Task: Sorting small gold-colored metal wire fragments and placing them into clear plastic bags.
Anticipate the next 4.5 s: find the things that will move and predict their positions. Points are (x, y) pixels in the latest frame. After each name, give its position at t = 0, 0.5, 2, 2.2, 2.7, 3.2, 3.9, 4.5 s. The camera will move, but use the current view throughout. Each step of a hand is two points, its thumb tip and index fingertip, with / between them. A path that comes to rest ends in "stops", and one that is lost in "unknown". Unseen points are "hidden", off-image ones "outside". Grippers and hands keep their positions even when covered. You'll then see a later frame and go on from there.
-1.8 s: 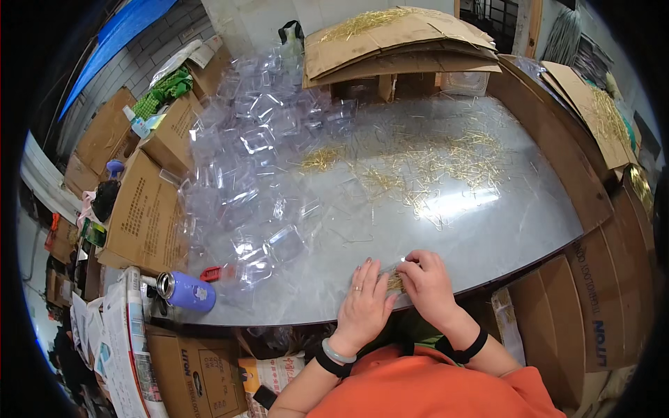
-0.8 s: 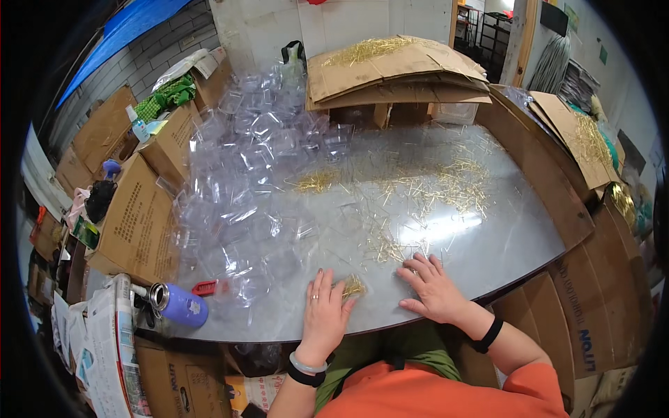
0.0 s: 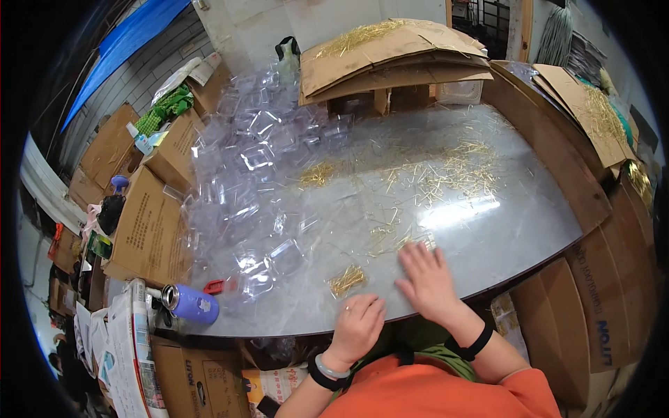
bunch of gold wire pieces: (406, 248) (407, 262) (412, 284) (417, 284) (399, 286) (403, 287) (416, 280) (414, 283)
left hand: (380, 314)/(380, 301) (399, 312)/(379, 279) (413, 299)/(405, 267) (410, 298)/(411, 272) (384, 307)/(376, 288) (384, 299)/(383, 281) (410, 303)/(395, 267) (408, 296)/(405, 272)
right hand: (397, 285)/(407, 251) (412, 270)/(413, 253) (419, 285)/(414, 268) (424, 292)/(421, 266) (403, 306)/(402, 257) (406, 306)/(396, 266) (436, 284)/(434, 262) (422, 292)/(410, 264)

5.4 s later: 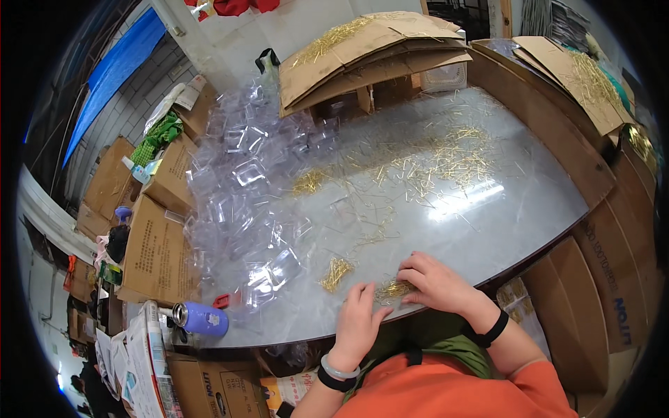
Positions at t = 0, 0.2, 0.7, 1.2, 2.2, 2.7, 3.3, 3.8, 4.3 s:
bunch of gold wire pieces: (395, 289) (395, 289) (394, 286) (395, 288) (398, 290) (418, 279) (416, 282) (413, 283) hidden
left hand: (389, 310)/(372, 284) (397, 301)/(383, 275) (395, 302)/(385, 280) (390, 299)/(383, 273) (397, 303)/(389, 279) (414, 299)/(404, 264) (412, 297)/(409, 276) (409, 298)/(402, 268) (400, 307)/(395, 274)
right hand: (405, 300)/(401, 278) (406, 298)/(400, 281) (406, 292)/(396, 274) (405, 298)/(396, 275) (404, 298)/(396, 273) (445, 263)/(437, 247) (433, 292)/(431, 282) (422, 292)/(416, 267) (417, 296)/(404, 278)

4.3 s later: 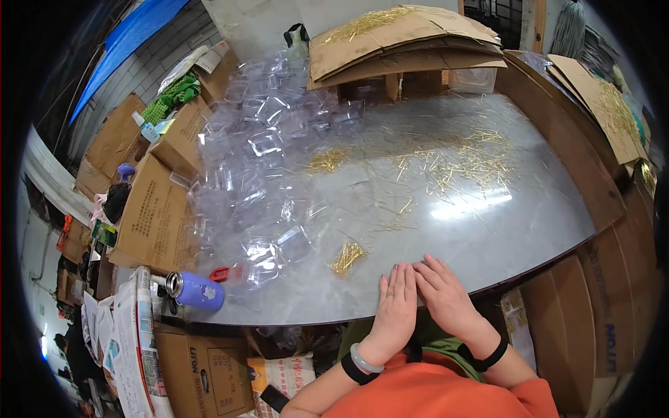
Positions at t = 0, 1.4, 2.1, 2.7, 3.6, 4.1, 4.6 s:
left hand: (406, 300)/(407, 266) (397, 287)/(384, 281) (397, 296)/(394, 268) (405, 296)/(409, 273) (402, 298)/(405, 272) (399, 298)/(408, 273) (401, 297)/(400, 265)
right hand: (425, 291)/(415, 271) (425, 287)/(415, 268) (417, 292)/(409, 276) (406, 246)/(391, 233) (440, 243)/(438, 233) (432, 258)/(427, 251) (426, 275)/(411, 264)

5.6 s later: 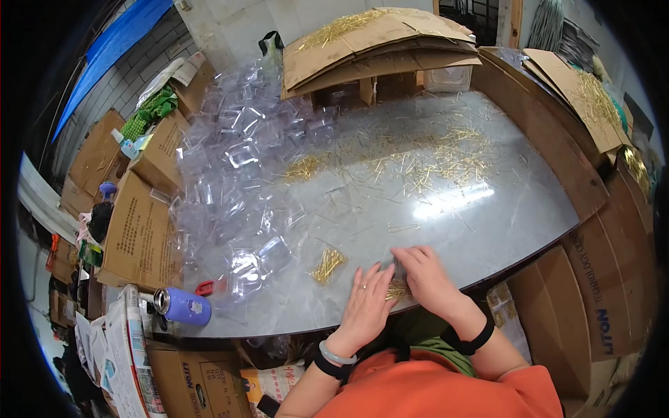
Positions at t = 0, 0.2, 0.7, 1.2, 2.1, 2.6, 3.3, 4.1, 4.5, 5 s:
bunch of gold wire pieces: (396, 289) (394, 290) (396, 286) (385, 289) (383, 280) (373, 292) (371, 294) (372, 288) (373, 293) (372, 295)
left hand: (393, 301)/(390, 266) (393, 300)/(389, 266) (391, 297)/(387, 266) (383, 301)/(373, 260) (379, 296)/(377, 271) (369, 307)/(364, 272) (352, 305)/(349, 300) (318, 283)/(315, 289) (361, 311)/(347, 298) (368, 308)/(363, 280)
right hand: (410, 272)/(396, 252) (410, 271)/(398, 264) (398, 272)/(390, 253) (391, 302)/(381, 265) (392, 280)/(380, 256) (396, 298)/(384, 279) (396, 297)/(381, 283) (398, 293)/(384, 279) (400, 296)/(385, 284) (400, 298)/(377, 283)

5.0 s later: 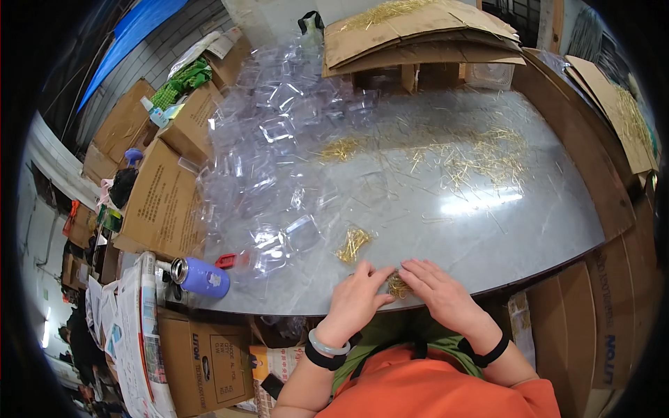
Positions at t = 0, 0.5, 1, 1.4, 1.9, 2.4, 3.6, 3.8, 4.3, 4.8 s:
small clear plastic box of gold wires: (353, 245) (353, 245) (353, 245) (359, 283) (395, 327) (387, 321) (404, 283) (409, 281) (408, 283) (412, 271)
bunch of gold wire pieces: (397, 285) (397, 285) (404, 275) (406, 276) (399, 291) (385, 316) hidden hidden hidden hidden
left hand: (391, 298)/(390, 268) (393, 295)/(388, 275) (337, 261)/(339, 270) (337, 294)/(343, 299) (376, 329)/(378, 334) (373, 321)/(375, 321) (397, 299)/(391, 269) (398, 301)/(393, 271) (398, 301)/(396, 275) (399, 290)/(377, 261)
right hand: (425, 292)/(405, 274) (422, 291)/(400, 271) (423, 285)/(410, 266) (427, 285)/(411, 265) (422, 299)/(402, 280) (404, 324)/(387, 308) (421, 286)/(416, 267) (426, 282)/(421, 260) (423, 268)/(421, 247) (437, 278)/(440, 267)

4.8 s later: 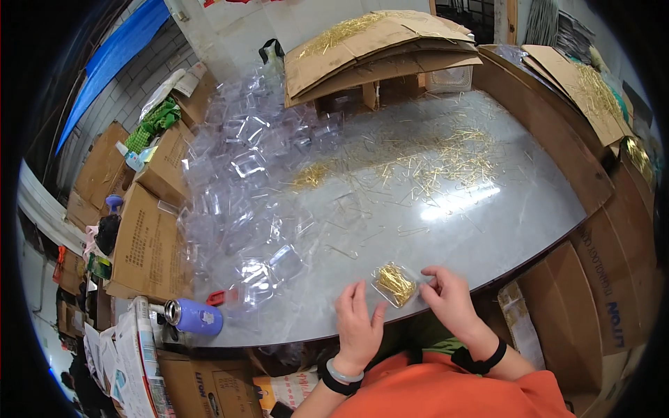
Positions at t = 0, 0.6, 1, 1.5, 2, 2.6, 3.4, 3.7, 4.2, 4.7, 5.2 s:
small clear plastic box of gold wires: (395, 284) (393, 291) (394, 293) (395, 294) (396, 296) (401, 298) (395, 289) (393, 288) (394, 294) (405, 279) (411, 273)
left hand: (386, 304)/(360, 280) (408, 312)/(379, 278) (407, 310)/(380, 277) (409, 313)/(380, 278) (403, 312)/(383, 281) (405, 316)/(389, 282) (390, 301)/(383, 281) (387, 305)/(375, 276) (384, 305)/(378, 280) (382, 302)/(381, 277) (408, 297)/(396, 271)
right hand: (421, 286)/(423, 275) (409, 307)/(403, 300) (402, 276)/(392, 257) (407, 293)/(407, 273) (415, 284)/(413, 276) (407, 279)/(400, 274) (401, 298)/(399, 271) (394, 293)/(396, 266) (390, 312)/(393, 277) (404, 293)/(403, 264) (419, 286)/(427, 239)

